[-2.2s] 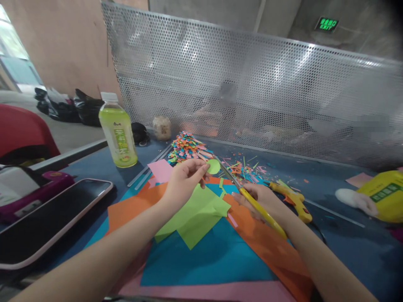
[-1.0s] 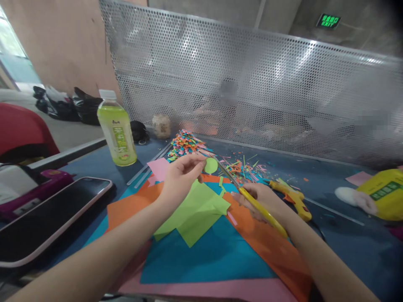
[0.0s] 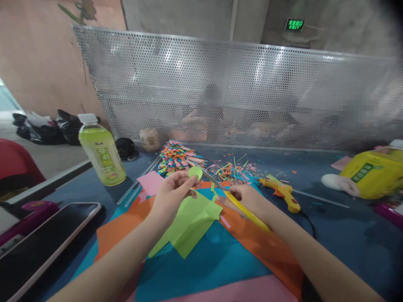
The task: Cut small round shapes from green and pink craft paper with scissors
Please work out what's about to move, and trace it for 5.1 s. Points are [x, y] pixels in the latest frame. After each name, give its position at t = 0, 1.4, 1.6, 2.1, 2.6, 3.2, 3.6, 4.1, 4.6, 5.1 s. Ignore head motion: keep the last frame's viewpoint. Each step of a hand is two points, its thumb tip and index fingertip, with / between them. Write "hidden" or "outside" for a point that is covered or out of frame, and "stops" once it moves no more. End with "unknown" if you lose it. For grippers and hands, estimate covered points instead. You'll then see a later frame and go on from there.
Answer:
left hand: [202, 176]/[193, 178] [196, 174]/[192, 174] [200, 175]/[194, 176] [198, 175]/[194, 176] [196, 174]/[192, 175] [197, 174]/[193, 175] [199, 174]/[194, 175] [194, 173]/[192, 173] stops

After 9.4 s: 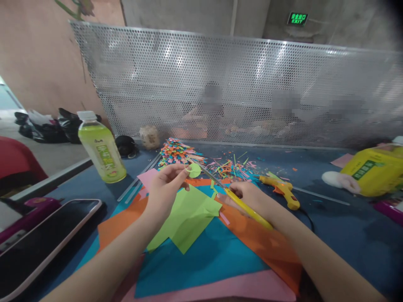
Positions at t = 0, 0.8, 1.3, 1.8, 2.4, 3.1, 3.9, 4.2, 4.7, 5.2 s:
yellow and red handled scissors: [228, 191] [229, 192] [228, 193] [229, 192] [268, 179] [226, 193] stops
left hand: [191, 169]/[189, 170] [192, 170]/[192, 170] [192, 170]/[191, 170] [191, 169]/[191, 170] [195, 175]/[194, 170] [194, 171]/[189, 162] [195, 176]/[189, 170] stops
right hand: [215, 198]/[238, 200] [215, 199]/[239, 201] [216, 199]/[240, 201] [216, 198]/[236, 202] [257, 176]/[267, 171] [213, 196]/[224, 199] [211, 200]/[225, 207] [210, 201]/[226, 206] stops

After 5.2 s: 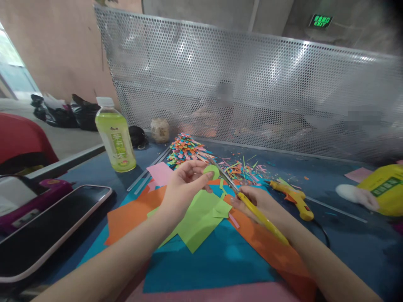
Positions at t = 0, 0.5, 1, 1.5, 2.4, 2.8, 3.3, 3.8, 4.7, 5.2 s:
small green paper circle: [212, 172] [210, 171] [209, 170] [208, 169] [209, 170] [208, 170] [207, 169] [207, 168] [207, 168] [203, 165]
left hand: [214, 173]/[206, 168] [213, 171]/[205, 165] [212, 168]/[205, 164] [211, 168]/[205, 163] [213, 170]/[205, 164] [212, 169]/[205, 163] [210, 167]/[203, 162] [208, 166]/[202, 162] [212, 169]/[204, 161] [206, 165]/[199, 160]

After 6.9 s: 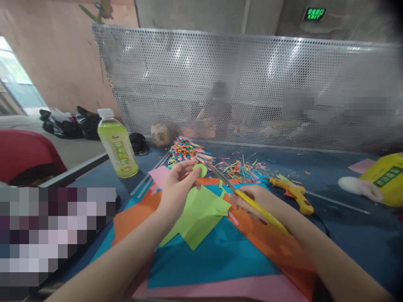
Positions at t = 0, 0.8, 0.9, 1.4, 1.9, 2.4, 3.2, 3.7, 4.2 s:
yellow and red handled scissors: [239, 193] [238, 196] [237, 196] [240, 194] [239, 194] [239, 194] [242, 189] [251, 182] hidden
small green paper circle: [200, 169] [195, 163] [197, 166] [204, 171] [207, 172] [208, 173] [204, 169] [225, 191] [219, 186]
left hand: [203, 169]/[198, 162] [196, 164]/[188, 159] [199, 167]/[192, 160] [206, 170]/[199, 165] [209, 173]/[202, 166] [209, 173]/[202, 168] [206, 170]/[201, 164] [228, 191]/[220, 184] [224, 188]/[215, 184]
right hand: [225, 197]/[242, 205] [223, 200]/[239, 215] [223, 201]/[237, 214] [228, 196]/[236, 212] [228, 194]/[236, 211] [226, 196]/[239, 210] [230, 191]/[238, 205] [230, 191]/[238, 186] unknown

